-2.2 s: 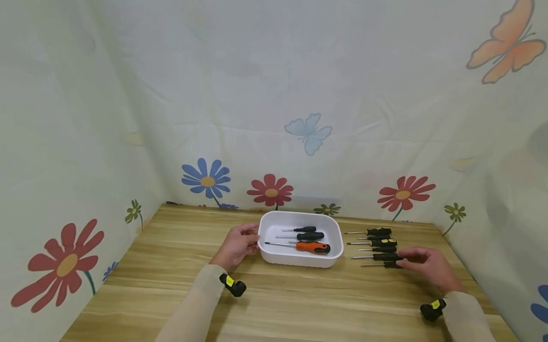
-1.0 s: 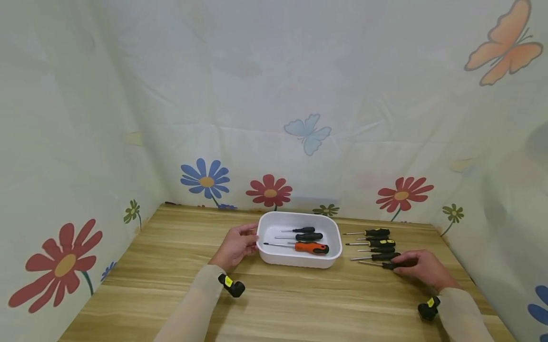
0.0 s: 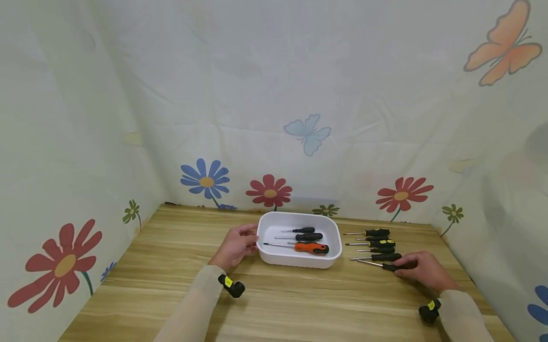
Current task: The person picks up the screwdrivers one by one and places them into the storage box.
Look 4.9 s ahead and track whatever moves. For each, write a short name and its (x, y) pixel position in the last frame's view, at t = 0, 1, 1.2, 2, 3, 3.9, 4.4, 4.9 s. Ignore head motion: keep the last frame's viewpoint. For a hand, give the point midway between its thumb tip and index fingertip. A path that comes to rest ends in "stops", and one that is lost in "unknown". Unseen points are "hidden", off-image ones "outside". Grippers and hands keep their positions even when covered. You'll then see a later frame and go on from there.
slim black screwdriver: (384, 267) (387, 266) (388, 264) (376, 249) (340, 244) (317, 245) (307, 247) (303, 251)
right hand: (385, 267) (388, 264) (389, 262) (379, 247) (344, 243) (322, 243) (311, 245) (307, 248)

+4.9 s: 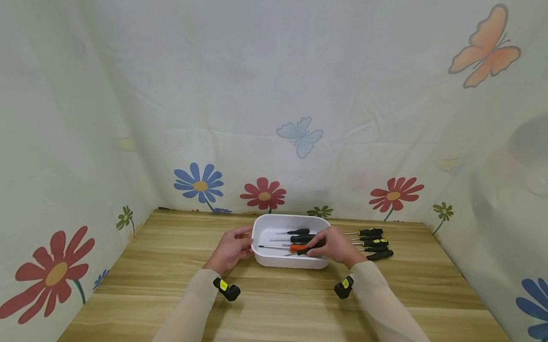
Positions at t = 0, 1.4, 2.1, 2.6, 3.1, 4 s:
right hand: (302, 249) (300, 254) (300, 254) (300, 254) (301, 252) (317, 239)

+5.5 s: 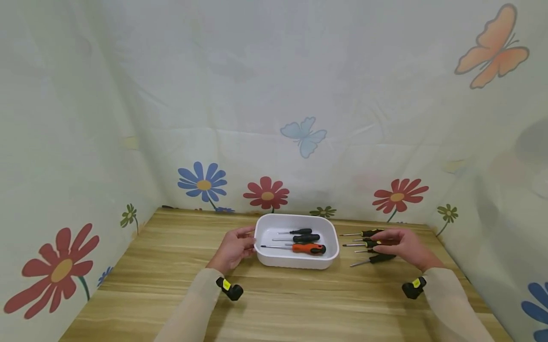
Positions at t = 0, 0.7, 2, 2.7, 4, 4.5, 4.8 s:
thick-handled black screwdriver: (373, 259) (373, 259) (372, 260) (373, 261) (371, 253) (362, 239) (349, 235)
right hand: (366, 241) (380, 246) (376, 256) (376, 260) (374, 256) (366, 241) (355, 237)

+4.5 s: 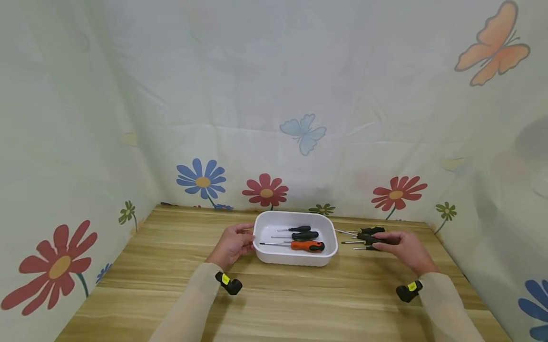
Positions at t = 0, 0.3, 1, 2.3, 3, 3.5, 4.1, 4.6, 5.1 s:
thick-handled black screwdriver: (360, 237) (348, 233) (329, 231) (307, 241) (300, 244) (298, 247) stops
right hand: (364, 238) (353, 234) (336, 233) (313, 240) (306, 243) (304, 245) (304, 249) stops

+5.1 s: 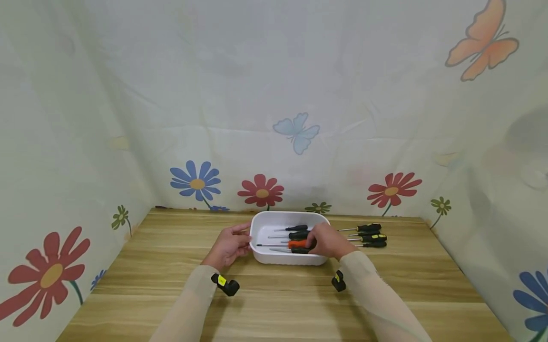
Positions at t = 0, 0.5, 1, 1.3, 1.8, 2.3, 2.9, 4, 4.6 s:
right hand: (301, 251) (303, 249) (303, 248) (305, 244) (312, 237) (325, 235) (341, 232) (366, 239) (369, 242)

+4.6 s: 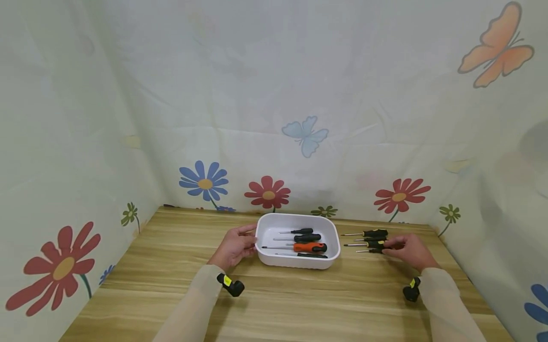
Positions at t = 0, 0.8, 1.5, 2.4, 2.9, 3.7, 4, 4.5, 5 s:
small black screwdriver: (372, 251) (371, 250) (371, 252) (371, 254) (364, 245) (335, 231) (325, 229) (315, 226) (308, 224)
right hand: (375, 247) (372, 252) (370, 254) (371, 256) (364, 247) (337, 232) (327, 229) (317, 226) (311, 223)

